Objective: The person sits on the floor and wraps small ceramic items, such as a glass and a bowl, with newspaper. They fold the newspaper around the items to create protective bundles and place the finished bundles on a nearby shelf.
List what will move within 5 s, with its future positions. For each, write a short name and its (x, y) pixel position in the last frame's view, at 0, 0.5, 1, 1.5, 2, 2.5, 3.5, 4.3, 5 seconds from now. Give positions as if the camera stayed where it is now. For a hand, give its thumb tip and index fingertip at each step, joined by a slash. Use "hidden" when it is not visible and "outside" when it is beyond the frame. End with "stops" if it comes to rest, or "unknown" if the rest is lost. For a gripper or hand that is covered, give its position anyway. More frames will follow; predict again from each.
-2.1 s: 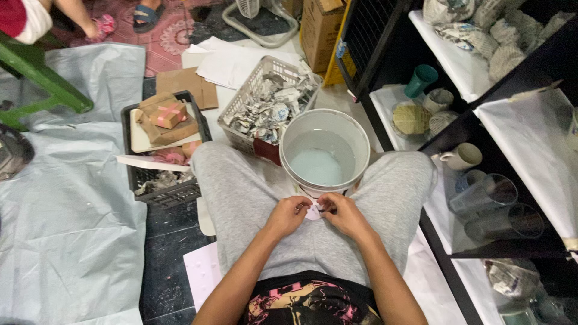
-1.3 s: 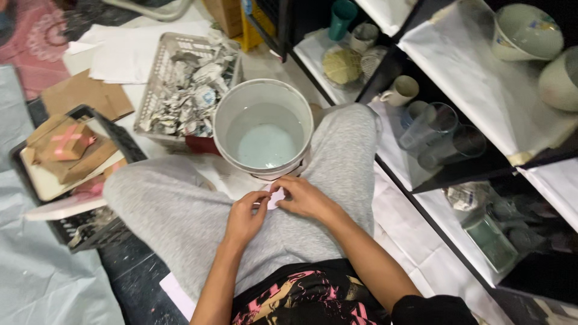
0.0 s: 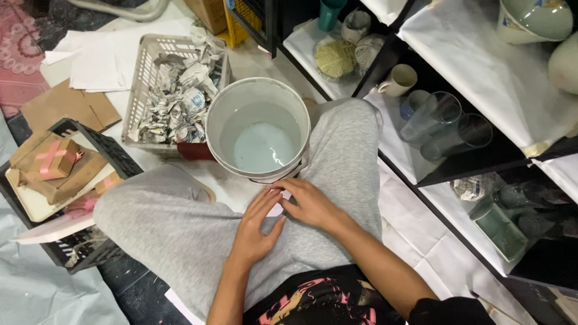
small pink paper scrap: (277, 207) (267, 214) hidden hidden hidden hidden hidden hidden hidden
newspaper sheet with blue headlines: hidden hidden hidden (178, 121) (174, 115) (155, 102) (176, 104) (146, 97) (165, 88)
left hand: (282, 221)/(280, 195) (271, 215)/(271, 186) (218, 177)/(212, 158) (191, 169)/(175, 152) (182, 159)/(169, 146) (183, 158)/(170, 143) (181, 154)/(164, 139) (168, 117)/(151, 119) (127, 99)/(100, 101)
right hand: (282, 202)/(273, 186) (268, 205)/(257, 179) (212, 153)/(196, 150) (200, 143)/(194, 138) (183, 129)/(188, 125) (172, 102)/(170, 99) (190, 88)/(192, 86) (172, 101)/(178, 89) (188, 95)/(189, 74)

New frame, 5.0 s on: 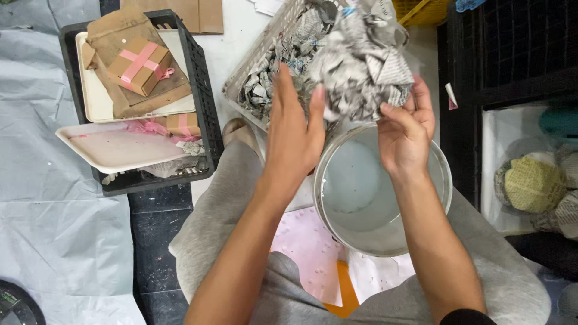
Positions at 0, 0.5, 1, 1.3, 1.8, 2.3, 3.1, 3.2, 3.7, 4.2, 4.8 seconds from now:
newspaper sheet with blue headlines: (359, 72) (380, 123) (399, 264) (365, 316) (388, 310) (364, 324) outside outside outside outside outside
left hand: (320, 85)/(281, 59) (352, 153)/(347, 134) (353, 260)/(370, 264) (323, 280)/(313, 235) (312, 306)/(310, 245) (266, 322)/(276, 284) outside outside outside outside/(297, 306) outside
right hand: (385, 109)/(407, 77) (397, 148)/(411, 125) (429, 291)/(441, 286) outside outside/(457, 319) outside outside outside outside outside outside

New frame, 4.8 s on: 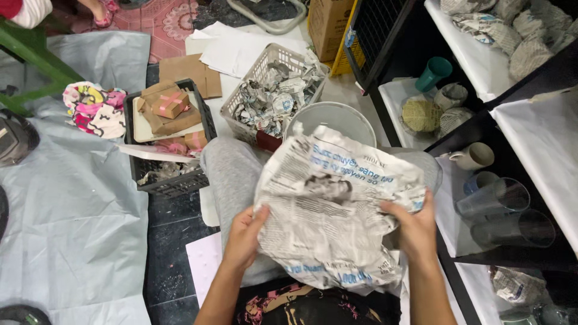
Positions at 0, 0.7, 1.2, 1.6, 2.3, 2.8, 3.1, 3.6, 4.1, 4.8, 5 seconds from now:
newspaper sheet with blue headlines: (332, 209) (318, 216) (323, 216) (353, 207) (324, 188) (400, 144) (468, 134) (510, 271) (463, 217) (416, 234) (408, 232)
left hand: (264, 209)/(277, 208) (253, 203)/(267, 198) (286, 252)/(292, 231) (282, 231)/(288, 228) (244, 274)/(246, 196) (366, 224)/(336, 145) (444, 199)/(393, 121) (438, 166)/(442, 154) (360, 113)/(371, 123) (341, 178)/(335, 147) (327, 201)/(344, 179)
right hand: (385, 204)/(406, 181) (383, 213)/(376, 217) (369, 238)/(357, 217) (378, 253)/(378, 220) (397, 255)/(395, 206) (394, 197)/(407, 200) (461, 169)/(457, 161) (554, 175)/(535, 175) (500, 186)/(524, 166) (446, 179)/(458, 168) (438, 178)/(452, 169)

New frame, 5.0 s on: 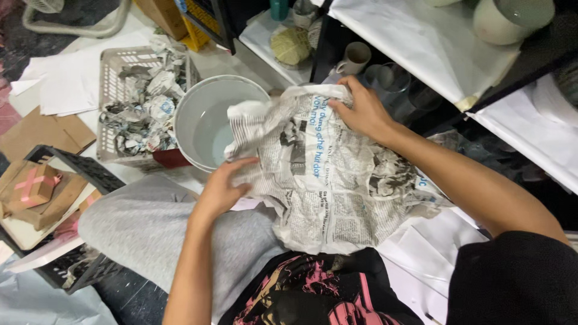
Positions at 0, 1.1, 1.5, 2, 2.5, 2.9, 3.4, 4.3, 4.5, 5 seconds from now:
newspaper sheet with blue headlines: (334, 170) (307, 186) (297, 186) (298, 185) (284, 187) (298, 196) (311, 193) (304, 200) stops
tall clear ribbed glass: (388, 83) (388, 83) (388, 87) (372, 92) (338, 118) (265, 209) (256, 209) (252, 200) (252, 204) hidden
left hand: (252, 188)/(255, 158) (249, 229)/(235, 167) (232, 233)/(218, 168) (228, 234)/(210, 168) (225, 242)/(203, 170) (224, 247)/(193, 177) (247, 216)/(257, 200) (253, 225)/(264, 196) (252, 226)/(264, 194) (261, 218)/(264, 193)
right hand: (331, 106)/(339, 88) (367, 113)/(389, 84) (378, 94)/(384, 90) (366, 114)/(376, 111) (349, 162)/(349, 149) (266, 208)/(277, 203) (252, 203)/(265, 201) (234, 166)/(202, 165) (249, 167)/(227, 164) (233, 208)/(240, 186)

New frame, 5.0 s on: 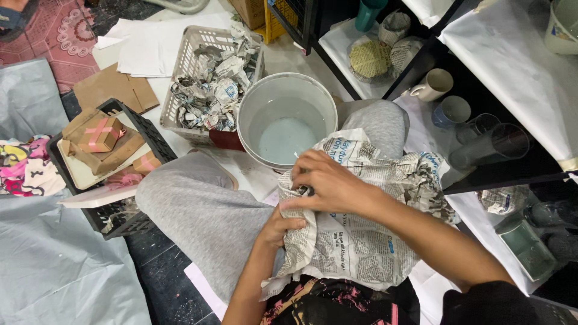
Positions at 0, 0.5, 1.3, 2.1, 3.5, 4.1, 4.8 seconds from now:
newspaper sheet with blue headlines: (354, 217) (356, 216) (336, 171) (333, 164) (385, 205) (384, 202) (388, 205)
left hand: (302, 224)/(308, 200) (305, 224)/(307, 194) (272, 182)/(283, 178) (274, 188)/(280, 181) (340, 211)/(336, 186) (338, 252)/(327, 223) (336, 229)/(326, 194)
right hand: (288, 211)/(296, 189) (289, 217)/(296, 194) (313, 272)/(279, 258) (284, 226)/(290, 223) (334, 236)/(342, 229) (342, 222)/(349, 221) (343, 229)/(343, 220)

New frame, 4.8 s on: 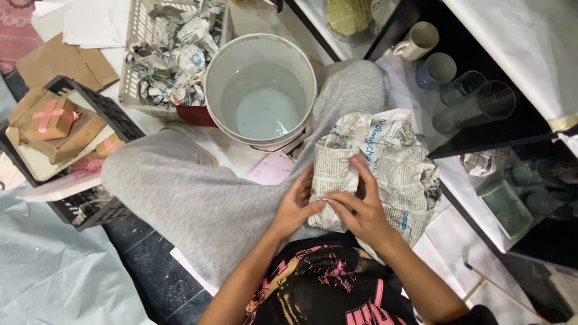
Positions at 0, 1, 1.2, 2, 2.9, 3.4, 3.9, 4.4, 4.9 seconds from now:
newspaper sheet with blue headlines: (375, 176) (206, 159) (220, 163) (249, 192) (236, 194) (230, 199) (223, 208) (215, 202) (214, 192)
left hand: (322, 204)/(310, 168) (171, 256)/(197, 216) (221, 253)/(219, 226) (209, 275)/(206, 268) (218, 294)/(209, 251) (242, 287)/(197, 242) (239, 270)/(221, 246) (266, 288)/(267, 254) (257, 275)/(257, 244)
right hand: (329, 205)/(328, 196) (244, 254)/(242, 238) (236, 240)/(235, 225) (282, 230)/(284, 221) (279, 229)/(272, 210) (261, 223)/(262, 207) (256, 228)/(250, 222) (255, 215)/(253, 203) (263, 208)/(259, 193)

